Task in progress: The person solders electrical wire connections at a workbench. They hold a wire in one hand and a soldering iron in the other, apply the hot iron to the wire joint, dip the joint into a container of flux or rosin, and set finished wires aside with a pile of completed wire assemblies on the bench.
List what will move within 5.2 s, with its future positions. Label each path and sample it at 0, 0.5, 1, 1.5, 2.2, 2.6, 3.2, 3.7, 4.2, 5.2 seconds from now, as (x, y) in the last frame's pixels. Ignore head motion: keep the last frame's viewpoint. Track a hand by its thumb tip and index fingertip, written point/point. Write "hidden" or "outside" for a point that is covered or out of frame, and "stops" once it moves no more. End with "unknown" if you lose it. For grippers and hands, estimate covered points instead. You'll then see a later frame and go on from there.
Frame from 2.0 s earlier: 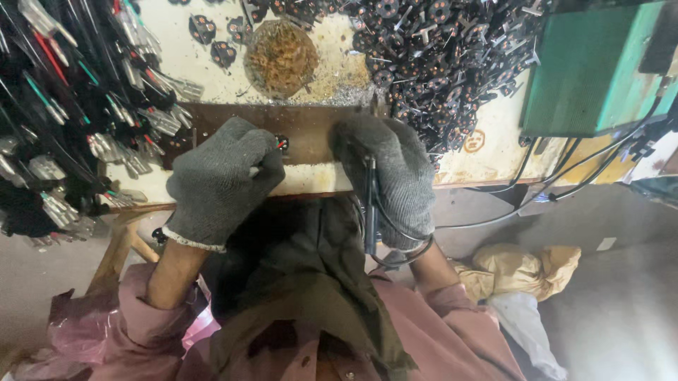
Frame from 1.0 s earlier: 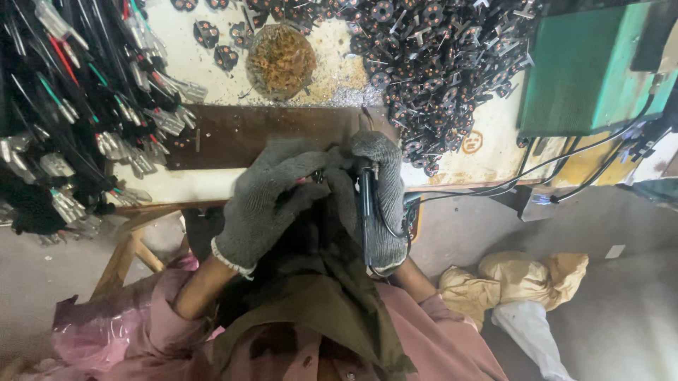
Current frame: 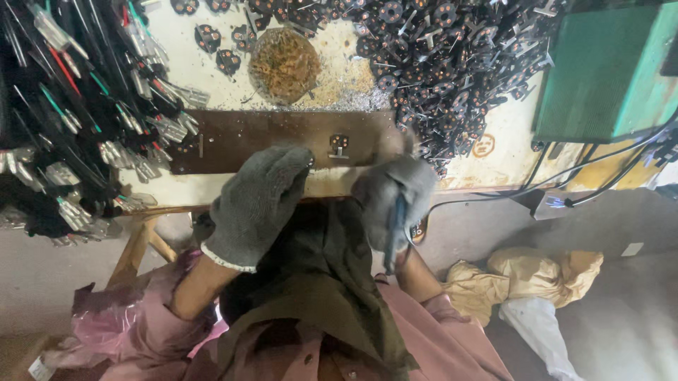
soldering iron with blue handle: (399, 210) (391, 181) (389, 172) (385, 169) (397, 215) (370, 194) (368, 216) (376, 193) (366, 179) (374, 210)
black cable with red and green leads: hidden hidden hidden hidden (259, 200) (265, 209) (266, 202) (264, 209) (230, 137) (245, 196)
small round black contact plate: (339, 144) (339, 144) (339, 144) (339, 144) (339, 144) (339, 144) (339, 144) (339, 144) (332, 143) (314, 149)
left hand: (299, 174)/(301, 149) (260, 202)/(256, 178) outside outside (285, 193)/(283, 186) (288, 203)/(292, 191) (296, 199)/(296, 183) (305, 199)/(306, 191) (292, 79)/(285, 80) (306, 168)/(299, 158)
right hand: (358, 176)/(351, 168) (354, 153)/(370, 133) (358, 143)/(367, 141) (356, 142)/(376, 126) (356, 182)/(370, 157) (320, 191)/(333, 172) (312, 192)/(324, 174) (326, 191)/(325, 173) (320, 155)/(344, 135) (348, 196)/(354, 183)

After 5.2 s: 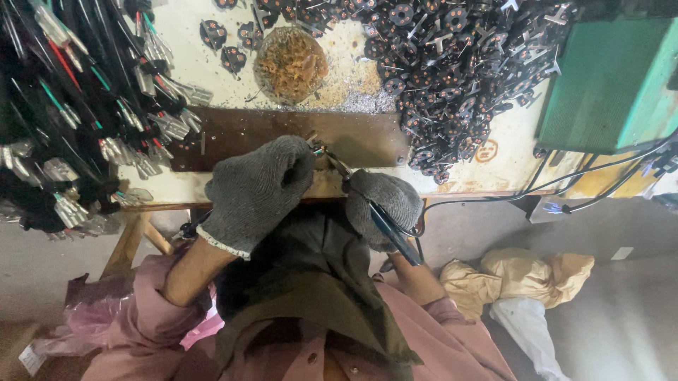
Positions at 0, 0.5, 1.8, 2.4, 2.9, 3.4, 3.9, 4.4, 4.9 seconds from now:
soldering iron with blue handle: (375, 212) (374, 215) (360, 220) (440, 215) (393, 197) (344, 183) (354, 190) (370, 191) (372, 192)
black cable with red and green leads: (246, 195) (246, 197) (247, 195) (236, 195) (231, 194) (221, 202) (248, 194) (254, 194) (257, 195)
small round black contact plate: (317, 148) (317, 148) hidden (311, 154) (306, 152) (304, 153) (303, 154) (296, 137) (302, 138)
left hand: (308, 168)/(302, 157) (310, 168)/(305, 156) (317, 180)/(311, 162) (306, 171)/(305, 159) (296, 163)/(294, 164) (308, 186)/(294, 148) (289, 167)/(286, 165) (293, 187)/(297, 172) (299, 186)/(298, 172)
right hand: (349, 197)/(356, 184) (347, 200)/(350, 194) (341, 196)/(343, 198) (438, 217)/(434, 179) (359, 181)/(370, 156) (332, 160)/(331, 137) (308, 180)/(320, 155) (316, 185)/(319, 180) (331, 179)/(339, 154)

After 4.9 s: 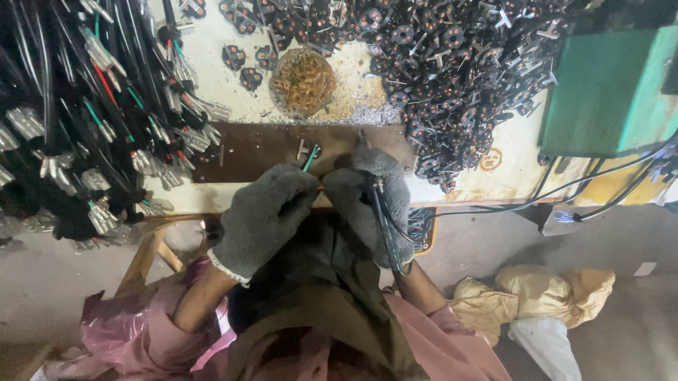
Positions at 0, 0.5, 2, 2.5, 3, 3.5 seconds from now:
soldering iron with blue handle: (380, 203) (380, 203) (363, 200) (360, 196) (362, 192) (377, 226)
black cable with red and green leads: (270, 206) (277, 205) (266, 205) (260, 200) (251, 199) (254, 201)
small round black contact plate: (312, 151) (315, 152) (323, 163) stops
left hand: (310, 197)/(309, 184) (316, 186)/(316, 183) (311, 177)/(309, 165) (312, 171)/(307, 169) stops
right hand: (340, 192)/(348, 167) (334, 191)/(339, 181) (326, 180)/(342, 157) (329, 179)/(339, 156) (339, 169)/(346, 144) (348, 199)/(353, 186)

